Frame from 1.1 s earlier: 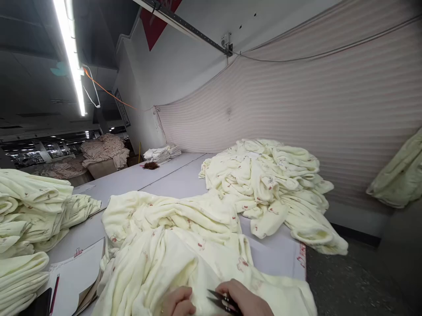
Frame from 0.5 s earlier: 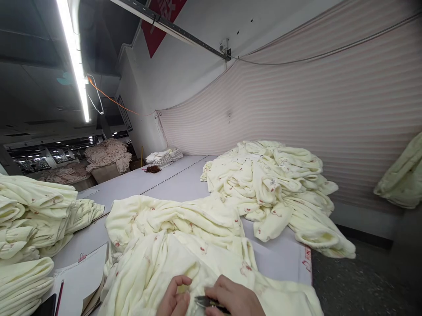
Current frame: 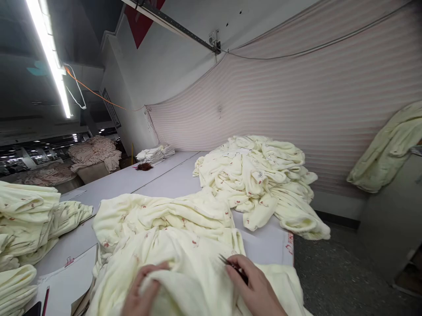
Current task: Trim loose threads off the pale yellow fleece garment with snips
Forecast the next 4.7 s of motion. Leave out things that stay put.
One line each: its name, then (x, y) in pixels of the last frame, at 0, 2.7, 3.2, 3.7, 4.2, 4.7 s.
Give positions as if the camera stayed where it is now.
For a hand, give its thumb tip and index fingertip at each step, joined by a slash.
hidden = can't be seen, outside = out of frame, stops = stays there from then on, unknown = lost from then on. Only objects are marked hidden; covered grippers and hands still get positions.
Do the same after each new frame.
black thread snips: (234, 268) (197, 275) (202, 268) (231, 255) (232, 254) (227, 266)
pale yellow fleece garment: (185, 274) (176, 264) (178, 266) (184, 265) (188, 266) (183, 281)
right hand: (226, 265)/(225, 269) (195, 278)/(190, 273) (198, 271)/(194, 268) (225, 255)/(228, 259) (227, 259)/(228, 261) (225, 271)/(225, 275)

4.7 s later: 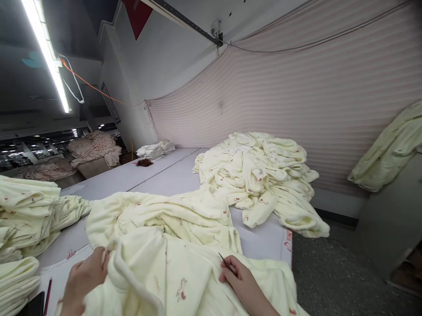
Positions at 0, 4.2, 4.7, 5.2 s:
black thread snips: (226, 262) (179, 272) hidden hidden
pale yellow fleece garment: (181, 277) (168, 262) stops
right hand: (223, 268)/(223, 272) (176, 277)/(173, 275) unknown

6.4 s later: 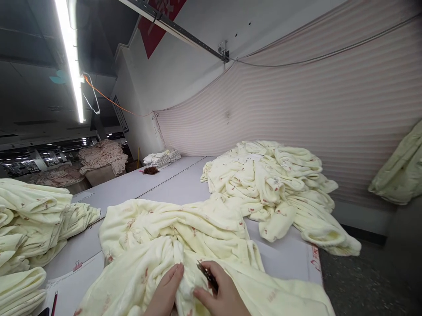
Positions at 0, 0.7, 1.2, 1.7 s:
black thread snips: (208, 276) (218, 273) (262, 293) (239, 283)
pale yellow fleece garment: (185, 281) (190, 292) (197, 305) (183, 309)
left hand: (185, 263)/(190, 269) (194, 291)/(194, 280) (168, 303)/(180, 289) (152, 272)/(161, 271)
right hand: (198, 287)/(197, 271) (211, 277)/(215, 287) (257, 297)/(259, 309) (238, 285)/(236, 294)

